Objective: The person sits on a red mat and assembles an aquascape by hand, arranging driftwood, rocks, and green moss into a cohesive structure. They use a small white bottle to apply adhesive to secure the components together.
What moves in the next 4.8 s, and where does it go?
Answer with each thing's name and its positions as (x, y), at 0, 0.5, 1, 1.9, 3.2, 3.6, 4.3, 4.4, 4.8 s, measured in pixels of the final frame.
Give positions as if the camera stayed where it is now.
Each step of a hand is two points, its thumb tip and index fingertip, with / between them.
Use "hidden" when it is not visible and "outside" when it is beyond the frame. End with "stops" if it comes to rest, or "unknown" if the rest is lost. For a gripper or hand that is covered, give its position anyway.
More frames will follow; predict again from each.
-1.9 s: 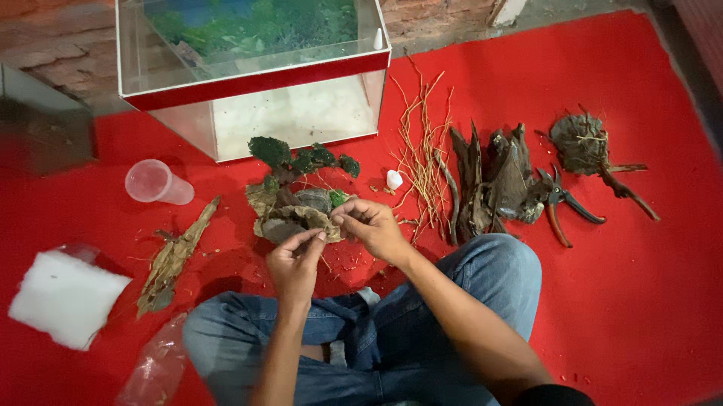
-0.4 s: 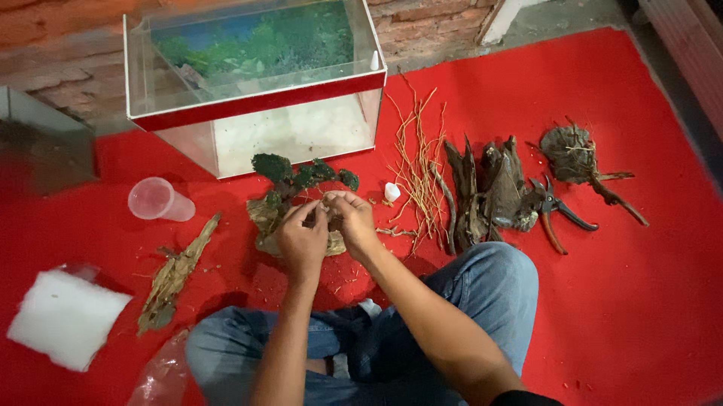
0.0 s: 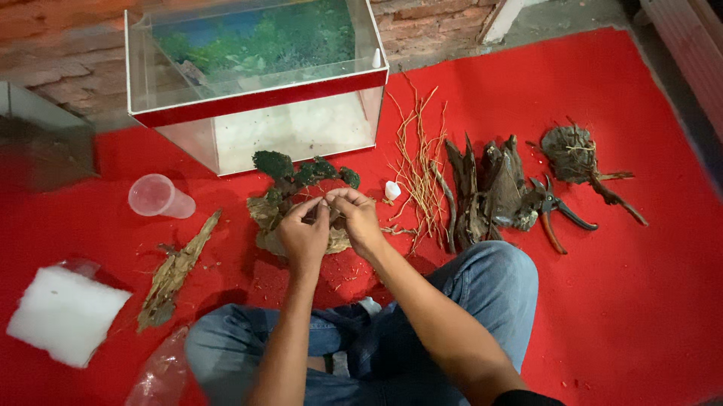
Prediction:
short thin tan root strand: (324, 197) (321, 197) (316, 193) (315, 186) (316, 187) (322, 188) (326, 201) (323, 198) (319, 194)
left hand: (324, 210)/(323, 204) (323, 209)/(322, 205) (315, 220)/(312, 215) (305, 238)/(302, 232) (304, 234)/(303, 229) (307, 233)/(305, 229) (323, 204)/(317, 199) stops
right hand: (330, 204)/(329, 201) (329, 204)/(325, 200) (326, 200)/(325, 197) (319, 193)/(319, 191) (322, 188)/(325, 193) (328, 191)/(329, 197) (331, 211)/(331, 209) (327, 205)/(327, 204) (321, 199)/(319, 202)

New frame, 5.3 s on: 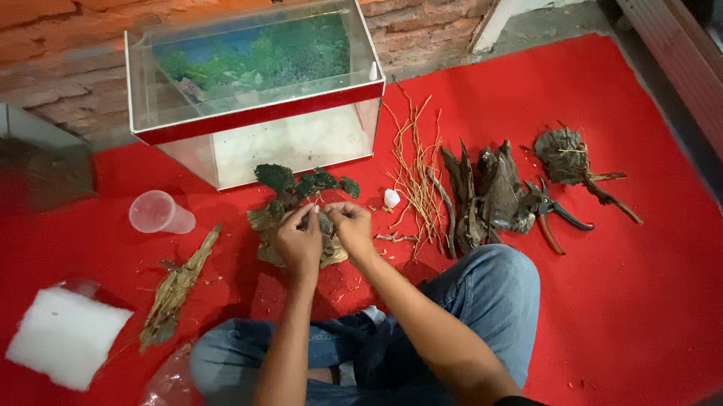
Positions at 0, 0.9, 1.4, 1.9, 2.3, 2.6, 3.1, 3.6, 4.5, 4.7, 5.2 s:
right hand: (326, 216)/(325, 213) (346, 223)/(344, 221) (346, 225)/(345, 225) (346, 225)/(346, 226) (347, 225)/(346, 226) (385, 205)/(396, 192) (391, 208)/(405, 197) (388, 208)/(401, 203) (385, 207)/(394, 203) (382, 208)/(391, 196) (384, 209)/(395, 194)

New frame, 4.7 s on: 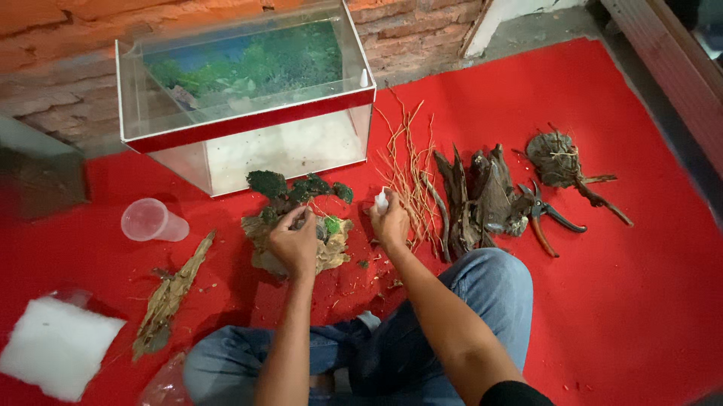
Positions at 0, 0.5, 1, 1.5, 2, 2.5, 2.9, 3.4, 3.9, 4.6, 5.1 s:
small white glue bottle: (382, 202) (383, 204) (383, 205) (384, 203) (387, 206) (384, 203) (365, 186) (339, 206) stops
right hand: (376, 211)/(386, 199) (378, 212)/(389, 197) (382, 211)/(388, 206) (383, 207)/(388, 206) (387, 210)/(390, 205) (383, 207)/(387, 206) (359, 197)/(366, 184) (333, 220)/(340, 206) stops

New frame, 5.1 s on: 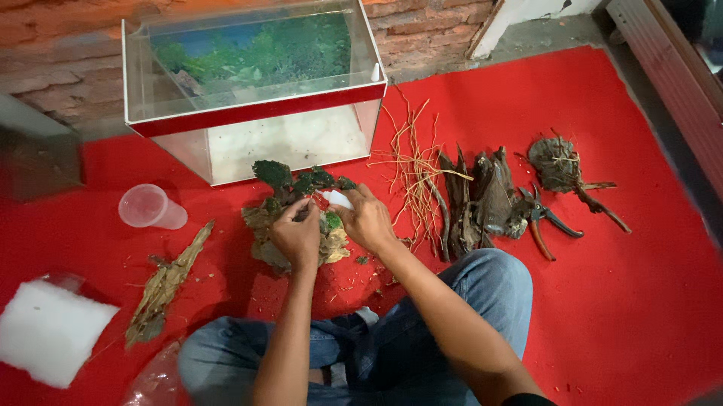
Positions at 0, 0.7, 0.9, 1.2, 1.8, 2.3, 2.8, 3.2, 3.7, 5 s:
small white glue bottle: (339, 200) (352, 197) (372, 187) (384, 192) (382, 214) stops
left hand: (314, 210)/(308, 206) (313, 210)/(308, 206) (314, 210)/(309, 206) (313, 211)/(309, 208) (314, 212)/(309, 208) (313, 211)/(309, 208) (313, 212)/(310, 208) (313, 212)/(309, 209) (313, 212)/(308, 208) (274, 234)/(256, 216)
right hand: (334, 212)/(341, 202) (348, 212)/(354, 200) (365, 198)/(375, 189) (378, 200)/(388, 193) (380, 223)/(385, 217) (380, 224)/(386, 217) (379, 222)/(385, 216) (380, 226)/(385, 218) (380, 224)/(385, 218) (344, 237)/(348, 223)

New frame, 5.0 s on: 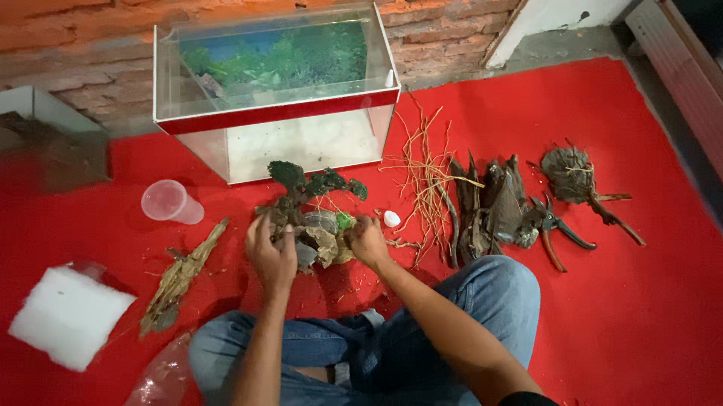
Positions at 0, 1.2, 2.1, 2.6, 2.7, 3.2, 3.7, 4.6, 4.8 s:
driftwood, rock and moss aquascape: (311, 220) (310, 222) (291, 210) (304, 214) (306, 216) (310, 220) stops
left hand: (285, 230)/(269, 213) (313, 242)/(277, 207) (273, 220)/(241, 197) (298, 230)/(257, 201) (302, 236)/(259, 204) (312, 242)/(270, 210) (315, 240)/(275, 207) (315, 243)/(273, 216) (316, 243)/(274, 218)
right hand: (352, 238)/(357, 225) (345, 239)/(360, 222) (328, 235)/(351, 221) (338, 237)/(358, 221) (341, 236)/(361, 219) (345, 237)/(363, 219) (344, 239)/(357, 226) (367, 263)/(370, 258) (392, 225)/(395, 233)

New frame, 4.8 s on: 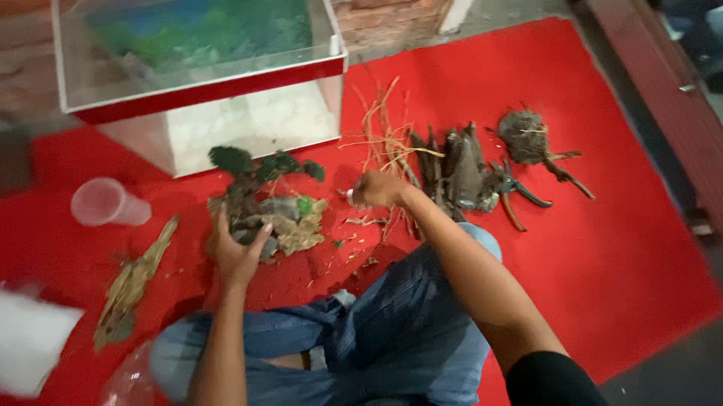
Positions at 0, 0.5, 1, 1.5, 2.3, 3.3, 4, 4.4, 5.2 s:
right hand: (354, 203)/(358, 210) (395, 198)/(397, 191) (399, 189)/(403, 186) (408, 190)/(412, 192) (409, 195)/(413, 197) (421, 163)/(424, 163) (386, 175)/(389, 177) (382, 170)/(387, 172) (369, 143)/(368, 142)

